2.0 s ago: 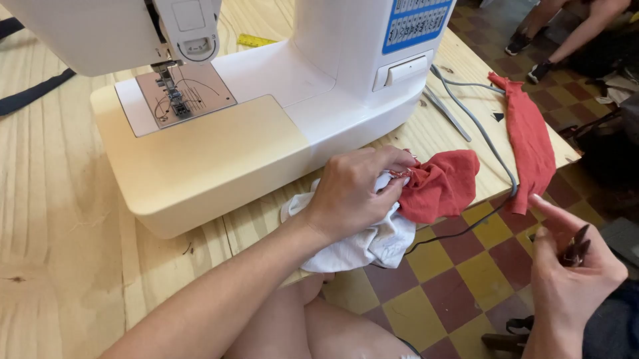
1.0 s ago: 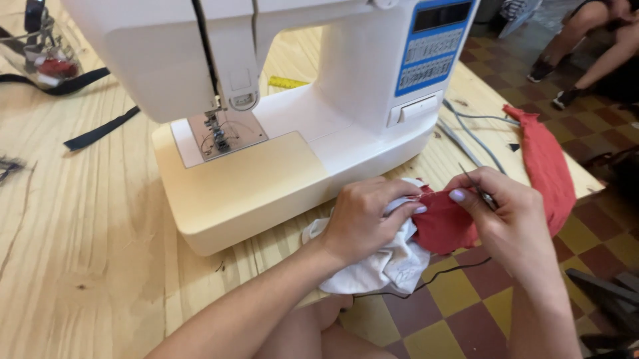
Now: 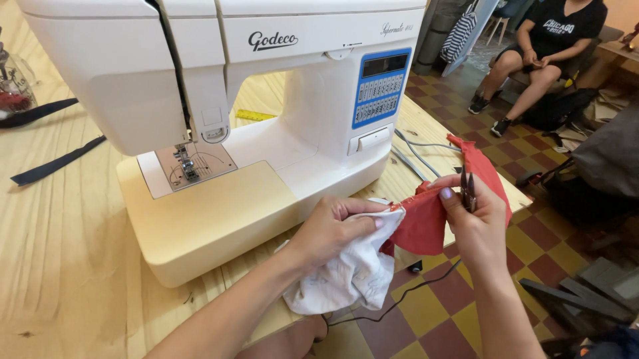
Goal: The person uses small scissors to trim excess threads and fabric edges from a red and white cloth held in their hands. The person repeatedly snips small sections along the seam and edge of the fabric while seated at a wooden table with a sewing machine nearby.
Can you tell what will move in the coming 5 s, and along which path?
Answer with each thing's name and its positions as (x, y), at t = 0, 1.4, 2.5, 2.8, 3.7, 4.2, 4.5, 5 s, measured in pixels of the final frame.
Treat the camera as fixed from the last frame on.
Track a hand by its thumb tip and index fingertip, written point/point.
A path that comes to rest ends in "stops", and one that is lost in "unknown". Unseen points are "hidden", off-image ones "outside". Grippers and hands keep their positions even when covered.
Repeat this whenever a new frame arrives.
red and white cloth: (381, 237) (367, 239) (368, 242) (367, 243) (377, 237) (367, 239) stops
small thread snips: (467, 193) (467, 177) (382, 245) (383, 243) (387, 248) (389, 251) (385, 251) (384, 246)
left hand: (377, 230)/(386, 213) (364, 205)/(367, 204) (374, 210)/(378, 211) (376, 211)/(379, 209) (373, 202)/(377, 204) (368, 211)/(371, 210) (368, 211)/(373, 211) (369, 214)/(370, 216)
right hand: (442, 186)/(433, 182) (448, 175)/(437, 174) (384, 225)/(368, 238) (386, 225)/(372, 234) (519, 288)/(508, 305) (390, 231)/(372, 228) (385, 230)/(367, 229) (384, 226)/(368, 229)

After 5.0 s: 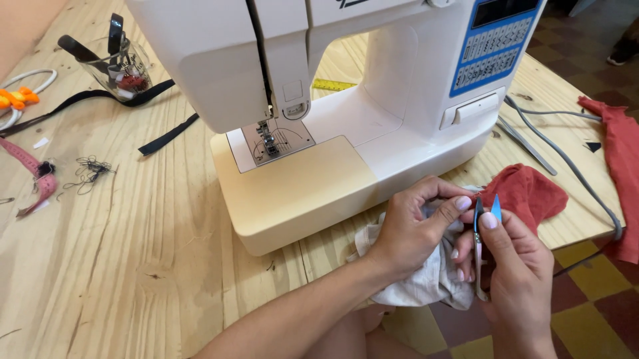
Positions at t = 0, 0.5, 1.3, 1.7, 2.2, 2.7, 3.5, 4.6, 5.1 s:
red and white cloth: (459, 233) (458, 239) (459, 243) (454, 236) (457, 232) (455, 236) (479, 238) (464, 244) (451, 240)
small thread snips: (483, 239) (484, 232) (488, 234) (484, 237) (487, 238) (493, 236) (527, 226) (557, 225) (549, 222)
left hand: (469, 201)/(469, 203) (469, 207)/(471, 204) (470, 209)/(476, 212) (467, 201)/(472, 199) (468, 200)/(473, 196) (471, 206)/(475, 205) (488, 214)/(493, 202) (449, 206)/(447, 232) (467, 194)/(465, 198)
right hand: (487, 216)/(464, 217) (487, 216)/(469, 233) (496, 210)/(478, 234) (503, 207)/(461, 241) (502, 207)/(465, 239) (515, 203)/(475, 235) (487, 214)/(479, 204) (507, 213)/(495, 218) (508, 205)/(498, 188)

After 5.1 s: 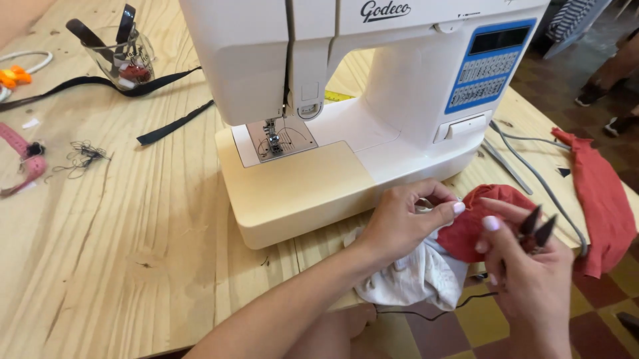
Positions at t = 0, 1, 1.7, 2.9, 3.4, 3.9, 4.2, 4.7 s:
red and white cloth: (444, 247) (462, 244) (459, 240) (458, 243) (453, 243) (462, 242) (464, 249) (461, 243)
small thread snips: (531, 235) (540, 220) (486, 260) (492, 249) (486, 255) (486, 250) (491, 250) (503, 236)
left hand: (461, 206)/(458, 209) (484, 237)/(478, 218) (469, 211)/(473, 210) (471, 215)/(474, 210) (470, 210)/(476, 202) (472, 212)/(476, 210) (477, 215)/(473, 216) (465, 216)/(473, 213)
right hand: (496, 218)/(488, 202) (508, 206)/(506, 217) (482, 243)/(457, 245) (490, 229)/(468, 228) (480, 233)/(458, 236) (480, 234)/(465, 236) (486, 232)/(471, 244) (512, 222)/(495, 227)

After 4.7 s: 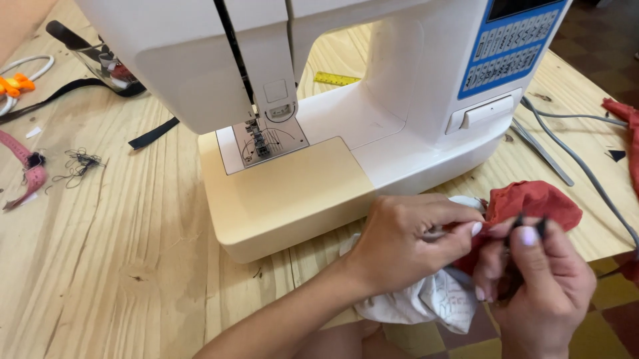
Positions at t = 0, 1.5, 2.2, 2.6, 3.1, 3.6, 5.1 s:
red and white cloth: (464, 259) (463, 254) (462, 256) (457, 259) (454, 253) (453, 258) (454, 267)
small thread snips: (521, 247) hidden (600, 214) (570, 220) (570, 238) (596, 231) (582, 238)
left hand: (471, 227)/(481, 223) (461, 222)/(465, 226) (456, 220)/(462, 228) (475, 230)/(472, 226) (468, 213)/(466, 217) (471, 228)/(462, 231) (477, 257)/(476, 246)
right hand: (533, 230)/(511, 235) (637, 112)/(607, 98) (538, 200)/(523, 190) (509, 211)/(504, 178) (517, 217)/(508, 199) (503, 207)/(528, 181) (506, 239)/(515, 177)

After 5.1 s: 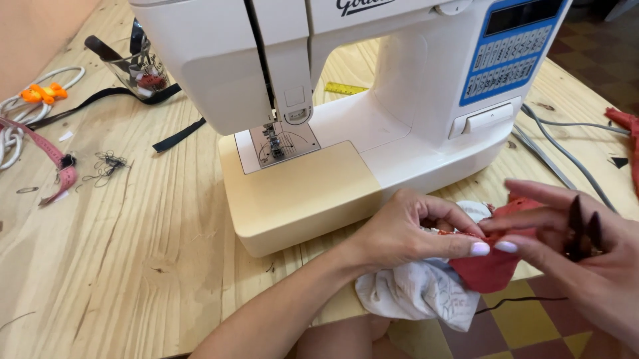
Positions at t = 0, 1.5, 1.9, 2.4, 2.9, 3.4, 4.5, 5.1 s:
red and white cloth: (461, 262) (463, 265) (460, 259) (455, 262) (453, 265) (444, 262) (452, 261) (453, 263)
small thread snips: (583, 234) (552, 264) (617, 292) (593, 344) outside (570, 268) (515, 283) (517, 281)
left hand: (483, 250)/(482, 241) (480, 248)/(478, 241) (472, 239)/(482, 235) (470, 237)/(477, 235) (463, 237)/(490, 223) (453, 238)/(478, 234) (464, 235)/(472, 229) (466, 238)/(473, 232)
right hand: (511, 236)/(519, 178) (501, 227)/(507, 228) (541, 270)/(549, 259) (536, 316)/(543, 321) outside/(628, 288) (571, 261)/(572, 251) (499, 263)/(496, 267) (502, 259)/(504, 264)

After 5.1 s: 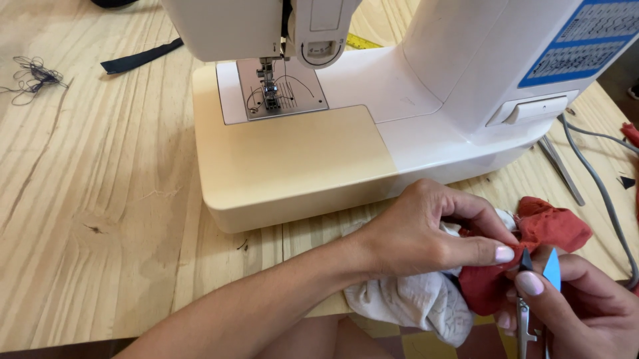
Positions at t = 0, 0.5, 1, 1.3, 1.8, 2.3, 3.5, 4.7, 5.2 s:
red and white cloth: (469, 273) (467, 275) (493, 265) (473, 281) (470, 274) (471, 272) (484, 269) (473, 270) (471, 271)
small thread snips: (532, 302) (521, 293) (578, 273) (597, 290) (531, 307) (529, 298) (633, 275) (525, 301) (525, 299)
left hand: (509, 255)/(515, 249) (507, 258)/(511, 254) (488, 284)/(494, 293) (508, 256)/(517, 250) (515, 247)/(514, 253) (514, 239)/(504, 257) (522, 242)/(516, 247) (510, 240)/(493, 249) (509, 239)/(492, 249)
right hand: (519, 275)/(520, 280) (525, 269)/(513, 271) (592, 256)/(563, 265) (605, 274)/(563, 267) (527, 279)/(495, 285) (523, 270)/(492, 271) outside/(616, 262) (516, 269)/(492, 277) (515, 267)/(491, 277)

